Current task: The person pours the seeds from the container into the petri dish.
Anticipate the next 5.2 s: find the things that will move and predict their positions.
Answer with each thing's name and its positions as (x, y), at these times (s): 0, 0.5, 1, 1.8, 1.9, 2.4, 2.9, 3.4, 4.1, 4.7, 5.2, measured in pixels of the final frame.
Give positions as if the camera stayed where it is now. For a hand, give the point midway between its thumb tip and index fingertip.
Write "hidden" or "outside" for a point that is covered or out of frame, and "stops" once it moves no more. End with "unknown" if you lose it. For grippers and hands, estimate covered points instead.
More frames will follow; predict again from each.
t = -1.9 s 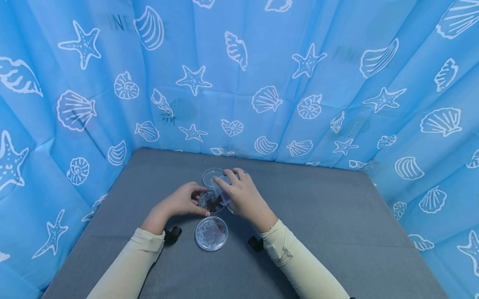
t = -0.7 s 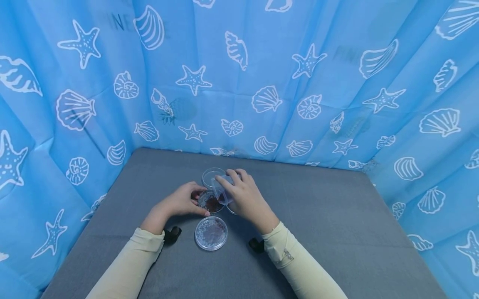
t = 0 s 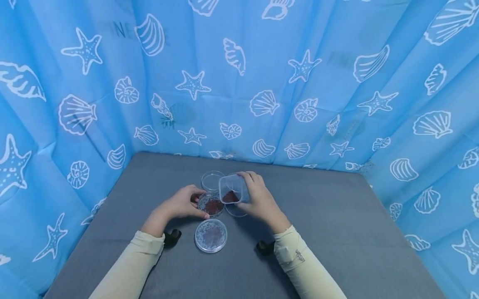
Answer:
clear square plastic seed container: (233, 190) (263, 181) (280, 185) stops
right hand: (242, 188) (272, 181) (290, 184) (292, 186) (292, 186) (287, 184) (276, 184) (252, 193) (245, 203) stops

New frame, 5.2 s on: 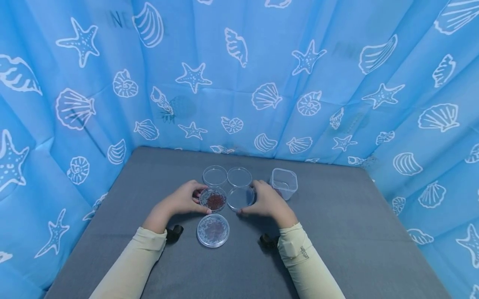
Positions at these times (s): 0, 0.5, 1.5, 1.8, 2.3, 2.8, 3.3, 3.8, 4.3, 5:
clear round petri dish lid: (241, 198) (242, 186) (244, 184) (244, 185) (235, 197) (224, 197) (218, 197) (216, 197) stops
right hand: (249, 198) (249, 185) (246, 183) (242, 185) (237, 199) (229, 201) (225, 201) (222, 202) (219, 202) (228, 197)

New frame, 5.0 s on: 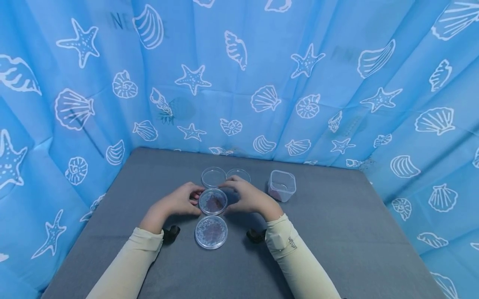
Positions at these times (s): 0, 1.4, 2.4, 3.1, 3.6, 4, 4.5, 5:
left hand: (208, 202) (199, 179) (208, 172) (215, 175) (218, 176) stops
right hand: (226, 198) (296, 180) (295, 183) (296, 185) (296, 186) (295, 185) (293, 184) (290, 182)

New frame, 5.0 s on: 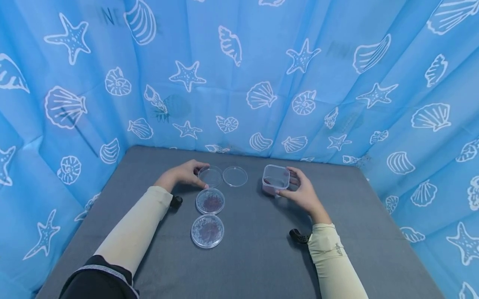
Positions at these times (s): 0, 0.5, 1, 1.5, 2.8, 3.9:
clear square plastic seed container: (275, 180) (257, 171) (237, 169) (228, 168) (223, 168) (224, 166)
right hand: (287, 179) (269, 170) (248, 167) (235, 167) (224, 166) (227, 166)

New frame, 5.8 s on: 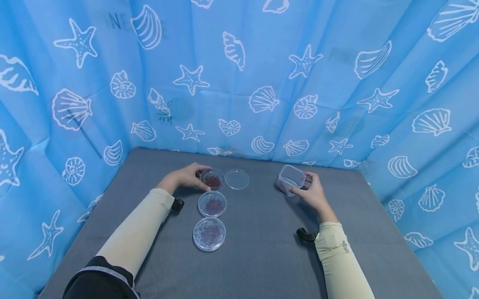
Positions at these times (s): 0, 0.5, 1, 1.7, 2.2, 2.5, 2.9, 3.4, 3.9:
right hand: (303, 180) (303, 180) (291, 171) (253, 178) (247, 180) stops

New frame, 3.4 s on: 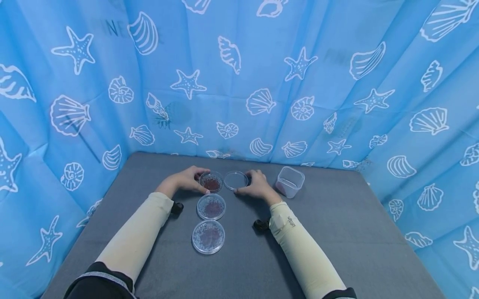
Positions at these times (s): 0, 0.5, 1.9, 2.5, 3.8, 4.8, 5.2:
clear round petri dish lid: (236, 181) (237, 181) (249, 176) (254, 177) (248, 182) (235, 183) (226, 183)
right hand: (245, 183) (245, 183) (255, 174) (255, 174) (246, 181) (239, 182) (232, 183)

